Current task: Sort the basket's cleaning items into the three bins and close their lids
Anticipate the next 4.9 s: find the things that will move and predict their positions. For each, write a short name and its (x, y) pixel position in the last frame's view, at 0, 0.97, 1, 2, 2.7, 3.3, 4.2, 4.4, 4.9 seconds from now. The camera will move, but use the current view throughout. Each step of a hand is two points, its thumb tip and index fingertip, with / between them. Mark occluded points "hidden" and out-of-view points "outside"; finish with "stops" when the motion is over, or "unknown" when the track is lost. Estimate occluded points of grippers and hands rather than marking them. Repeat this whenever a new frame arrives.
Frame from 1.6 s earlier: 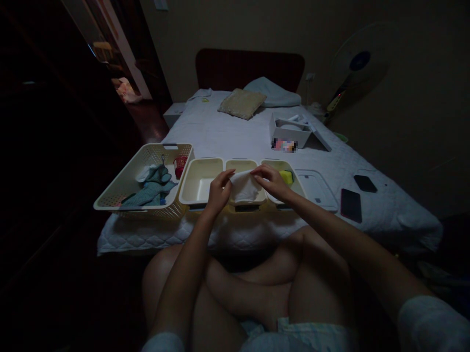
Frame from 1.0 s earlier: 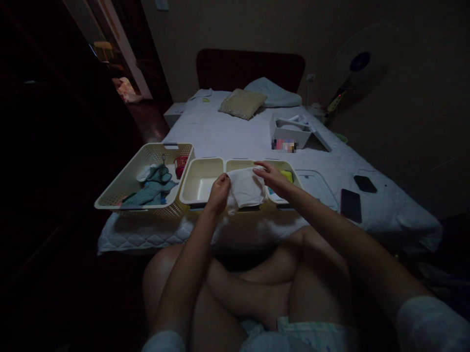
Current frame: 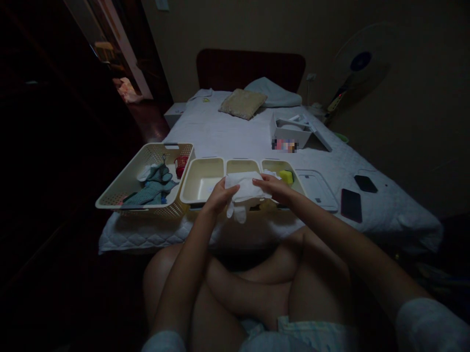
left hand: (242, 187)/(240, 178) (235, 192)/(239, 185) (234, 192)/(238, 186) (239, 190)/(237, 183) (238, 187)/(242, 183) (242, 192)/(242, 187) stops
right hand: (252, 182)/(250, 182) (260, 190)/(253, 185) (260, 190)/(253, 186) (254, 189)/(251, 181) (254, 186)/(252, 184) (253, 191)/(252, 189) (254, 193)/(252, 188) stops

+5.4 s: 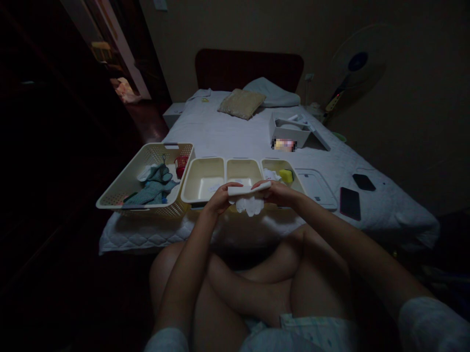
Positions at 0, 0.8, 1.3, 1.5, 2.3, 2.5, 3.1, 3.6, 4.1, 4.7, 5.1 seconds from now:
white rubber glove: (249, 197) (246, 194) (246, 196) (246, 195) (245, 192) (246, 190) (244, 188) (244, 190) (243, 193) (250, 193) (255, 195)
left hand: (240, 193)/(241, 187) (241, 192)/(239, 184) (241, 193)/(239, 183) (240, 190)/(238, 182) (242, 193)/(240, 185) (241, 194)/(239, 186) (241, 190)/(237, 183) (244, 194)/(239, 186) (246, 197)/(241, 184) (244, 190)/(245, 183) (249, 193)/(251, 186)
right hand: (261, 193)/(254, 190) (254, 194)/(249, 183) (254, 195)/(249, 188) (254, 193)/(249, 186) (254, 193)/(251, 186) (255, 195)/(251, 187) (258, 193)/(250, 189) (254, 189)/(251, 184) (248, 199)/(252, 202) (251, 191)/(251, 195) (252, 189)/(253, 192)

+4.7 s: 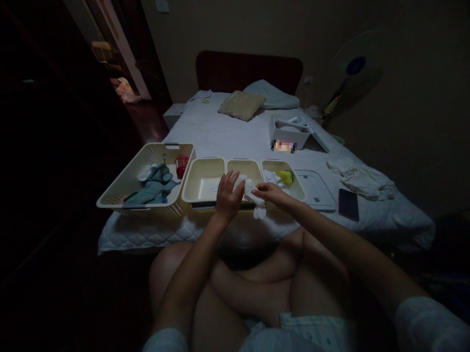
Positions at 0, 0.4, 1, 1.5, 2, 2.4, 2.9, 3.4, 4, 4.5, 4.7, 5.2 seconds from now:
white rubber glove: (251, 194) (256, 196) (255, 197) (252, 199) (254, 198) (252, 195) (254, 191) (252, 193) (221, 183) (202, 185) (203, 187) (205, 198)
left hand: (245, 190)/(246, 183) (250, 193)/(252, 187) (257, 198)/(253, 189) (254, 197)/(251, 189) (257, 203)/(253, 191) (253, 200)/(248, 188) (254, 194)/(250, 191) (249, 196)/(245, 194) (218, 184)/(215, 180) (200, 190)/(199, 182) (199, 193)/(200, 189) (201, 195)/(202, 192)
right hand: (251, 192)/(252, 195) (253, 189)/(254, 193) (254, 190)/(253, 191) (253, 193)/(258, 184) (254, 191)/(252, 186) (252, 195)/(253, 191) (254, 188)/(258, 186) (251, 191)/(255, 187) (221, 180)/(226, 175) (203, 182)/(206, 177) (206, 187)/(207, 181) (211, 197)/(211, 194)

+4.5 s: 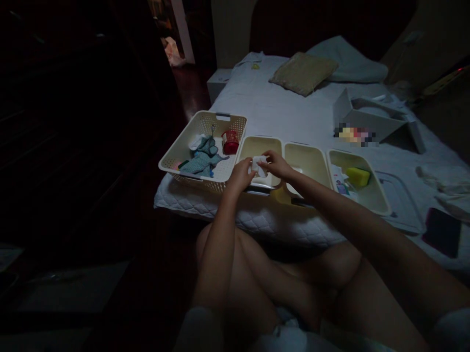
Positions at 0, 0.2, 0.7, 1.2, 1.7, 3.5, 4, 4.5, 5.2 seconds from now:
white rubber glove: (258, 166) (257, 169) (256, 181) (257, 182) (256, 182) (261, 180) stops
left hand: (255, 171)/(254, 162) (252, 174)/(252, 170) (252, 177)/(252, 174) (250, 177)/(252, 175) (248, 176)/(253, 175) (197, 167)/(196, 161) stops
right hand: (258, 163)/(261, 158) (258, 168)/(259, 163) (261, 180)/(261, 177) (262, 187)/(261, 179) (262, 179)/(261, 176) (209, 164)/(209, 164) (208, 164)/(207, 164) unknown

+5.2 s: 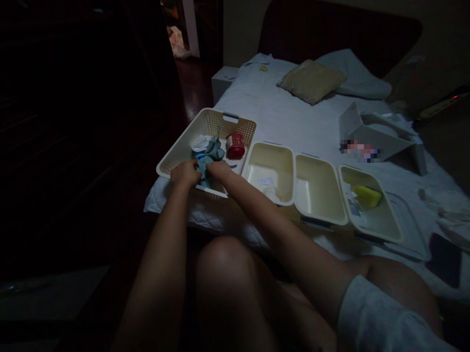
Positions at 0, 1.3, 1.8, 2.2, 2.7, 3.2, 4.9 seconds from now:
teal cleaning cloth: (206, 165) (206, 165) (206, 163) (211, 170) (230, 166) (387, 187) (391, 256)
left hand: (200, 173)/(199, 167) (200, 173)/(199, 168) (199, 169)/(198, 166) (198, 166)/(197, 162) (203, 155)/(206, 146) (335, 149)/(333, 140) (362, 200)/(348, 205)
right hand: (211, 170)/(210, 171) (209, 171)/(208, 171) (209, 160)/(209, 158) (208, 164)/(212, 159) (271, 150)/(263, 147) (460, 157)/(449, 149) (462, 223)/(452, 223)

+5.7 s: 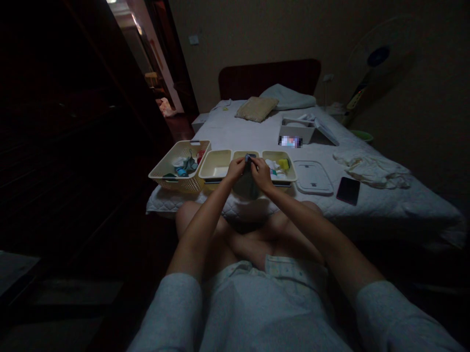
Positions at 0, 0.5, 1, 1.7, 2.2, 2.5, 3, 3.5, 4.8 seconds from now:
teal cleaning cloth: (248, 182) (244, 180) (242, 176) (244, 176) (250, 178) (249, 178) (243, 174) (253, 178) (244, 172)
left hand: (251, 158)/(251, 161) (244, 158)/(243, 161) (243, 159)/(242, 162) (242, 160)/(238, 167) (242, 159)/(236, 168) (241, 160)/(237, 167) (236, 154)/(234, 161) (242, 160)/(234, 156) (229, 153)/(229, 154)
right hand: (251, 163)/(246, 158) (244, 179)/(236, 167) (252, 165)/(251, 158) (254, 163)/(257, 165) (256, 157)/(258, 160) (255, 160)/(255, 162) (252, 165)/(254, 165) (255, 156)/(256, 159) (262, 174)/(261, 174)

